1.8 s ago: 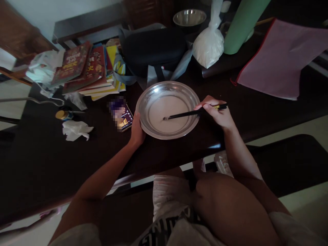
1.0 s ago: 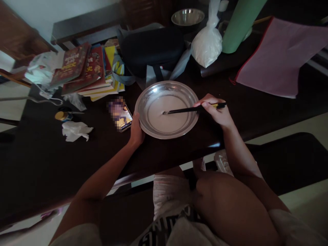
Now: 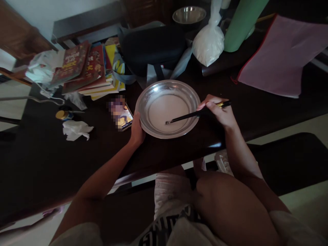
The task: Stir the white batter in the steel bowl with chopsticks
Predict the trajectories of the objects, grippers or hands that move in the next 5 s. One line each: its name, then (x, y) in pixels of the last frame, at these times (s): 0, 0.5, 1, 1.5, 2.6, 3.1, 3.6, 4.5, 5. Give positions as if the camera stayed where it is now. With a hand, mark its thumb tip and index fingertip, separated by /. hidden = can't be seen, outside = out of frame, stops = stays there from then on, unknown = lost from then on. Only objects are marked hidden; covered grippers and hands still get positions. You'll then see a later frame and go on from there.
black chopsticks with gold bands: (198, 113) (196, 109) (204, 108) (198, 113) (195, 112) (199, 106) (200, 111) (198, 108) (202, 108)
left hand: (139, 110)/(145, 113) (139, 110)/(145, 113) (139, 110)/(145, 112) (139, 110)/(145, 113) (139, 110)/(145, 111) (139, 110)/(145, 110) (138, 109)/(143, 106) (138, 109)/(135, 99) (139, 111)/(145, 111)
right hand: (206, 103)/(199, 107) (204, 103)/(197, 106) (211, 98)/(203, 102) (205, 103)/(198, 107) (202, 105)/(196, 109) (207, 100)/(200, 105) (206, 101)/(199, 106) (206, 102)/(200, 107) (208, 100)/(201, 105)

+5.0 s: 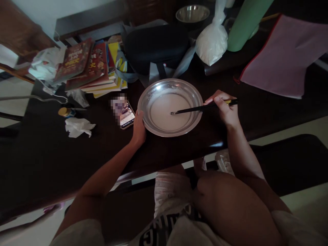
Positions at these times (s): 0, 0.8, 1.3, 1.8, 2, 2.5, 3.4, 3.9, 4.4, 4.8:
black chopsticks with gold bands: (205, 107) (205, 110) (198, 109) (203, 104) (199, 111) (201, 104) (206, 108) (198, 111) (202, 105) (203, 104)

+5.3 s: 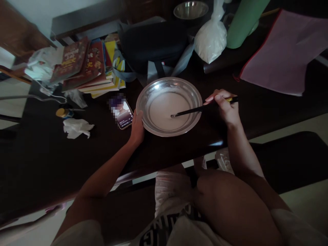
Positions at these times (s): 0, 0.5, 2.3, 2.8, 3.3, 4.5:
black chopsticks with gold bands: (205, 107) (198, 109) (199, 109) (204, 103) (205, 107) (204, 108)
right hand: (211, 97)/(204, 102) (206, 101)/(200, 104) (207, 99)/(200, 103) (211, 96)/(204, 99) stops

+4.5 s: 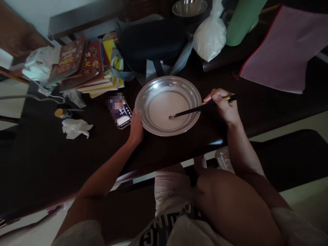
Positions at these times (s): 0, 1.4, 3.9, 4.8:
right hand: (211, 95)/(203, 101) (213, 93)/(206, 94) (210, 95)/(203, 101) (208, 99)/(201, 104)

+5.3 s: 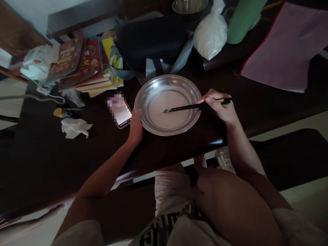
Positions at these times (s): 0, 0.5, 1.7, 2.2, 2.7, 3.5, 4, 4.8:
black chopsticks with gold bands: (198, 106) (205, 106) (197, 108) (204, 105) (200, 110) (198, 108) (199, 104) (198, 105)

